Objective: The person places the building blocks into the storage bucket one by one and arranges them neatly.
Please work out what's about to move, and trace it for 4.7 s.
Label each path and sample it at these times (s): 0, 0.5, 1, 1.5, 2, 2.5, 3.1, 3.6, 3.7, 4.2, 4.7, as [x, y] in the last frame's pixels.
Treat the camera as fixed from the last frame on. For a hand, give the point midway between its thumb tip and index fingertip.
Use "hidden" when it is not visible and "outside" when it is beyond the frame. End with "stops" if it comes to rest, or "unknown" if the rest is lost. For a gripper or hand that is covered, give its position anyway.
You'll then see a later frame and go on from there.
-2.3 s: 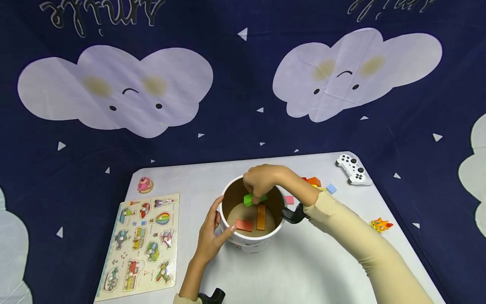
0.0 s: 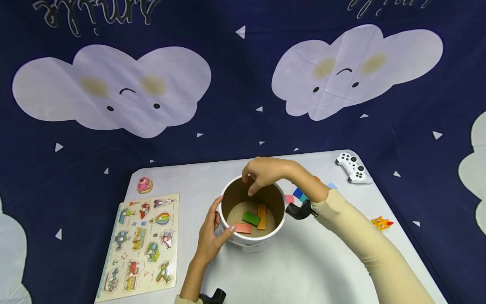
small dark blue block: hidden [315, 206] [315, 206] [315, 206] [315, 206] [316, 207] [316, 209] [315, 206] [313, 205] [309, 205] [304, 199]
right hand: [249, 191] [288, 182] [310, 203] [314, 207] [318, 209] [316, 211] [317, 211] [315, 208] [314, 208] [308, 207] [305, 203]

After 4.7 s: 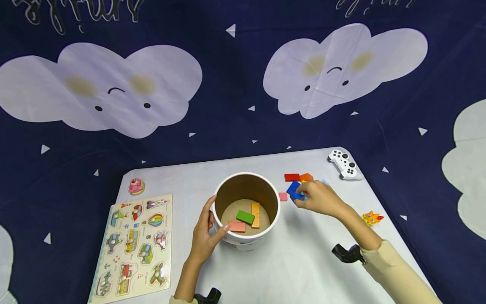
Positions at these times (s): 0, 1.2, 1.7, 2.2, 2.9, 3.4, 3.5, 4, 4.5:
small dark blue block: [297, 197] [276, 190] [263, 187] [251, 187] [246, 195] [244, 199] [245, 200] [242, 206] [241, 208]
right hand: [298, 200] [277, 196] [267, 192] [259, 191] [245, 195] [243, 199] [243, 200] [238, 206] [237, 208]

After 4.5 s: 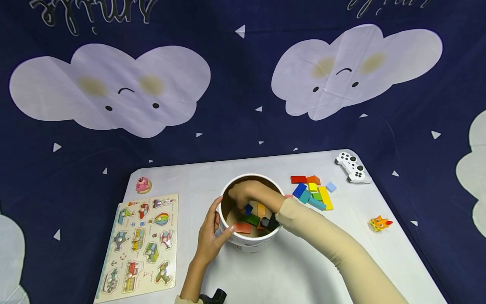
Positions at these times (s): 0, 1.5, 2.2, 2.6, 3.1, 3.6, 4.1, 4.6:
small dark blue block: [248, 209] [238, 218] stops
long teal-blue block: [317, 203] [317, 203] [317, 203] [317, 203] [316, 201] [317, 200] [311, 193] [306, 191]
right hand: [243, 209] [307, 192] [319, 204] [320, 203] [319, 205] [319, 203] [314, 196] [308, 194]

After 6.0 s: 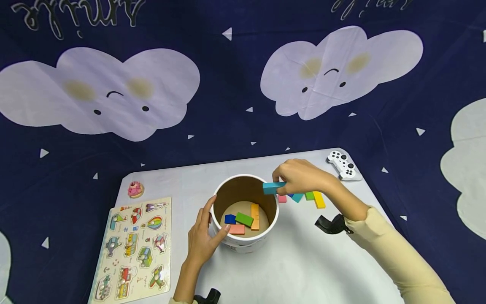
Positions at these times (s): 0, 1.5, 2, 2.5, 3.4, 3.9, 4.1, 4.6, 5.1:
long teal-blue block: [274, 187] [242, 199] [240, 205] [239, 206] [238, 225] stops
right hand: [280, 192] [246, 197] [243, 203] [242, 203] [257, 173] [284, 184] [285, 190] [283, 198] [283, 200]

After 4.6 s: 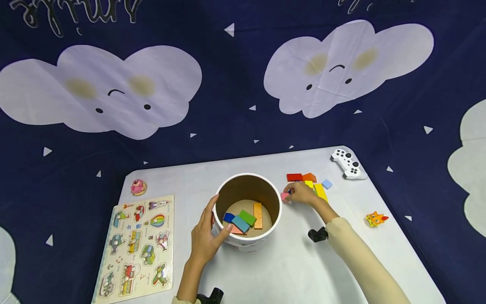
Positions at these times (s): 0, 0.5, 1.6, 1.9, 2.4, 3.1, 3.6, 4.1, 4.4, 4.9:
small pink square block: [285, 196] [286, 197] [296, 196] [294, 200] [294, 204] [288, 203] [274, 201] [258, 200] [251, 199] [244, 202]
right hand: [286, 197] [286, 199] [300, 199] [299, 203] [300, 205] [296, 203] [281, 203] [265, 200] [258, 200] [250, 201]

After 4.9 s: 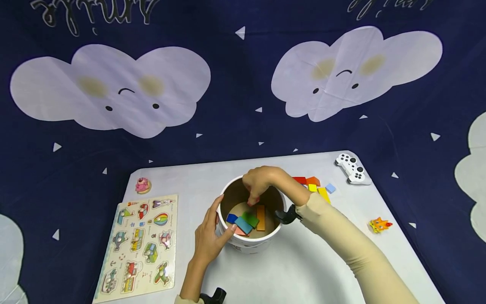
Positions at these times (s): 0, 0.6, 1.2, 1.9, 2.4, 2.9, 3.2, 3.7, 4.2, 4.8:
right hand: [255, 202] [251, 202] [247, 206] [243, 206] [266, 184] [304, 189] [307, 194] [305, 198] stops

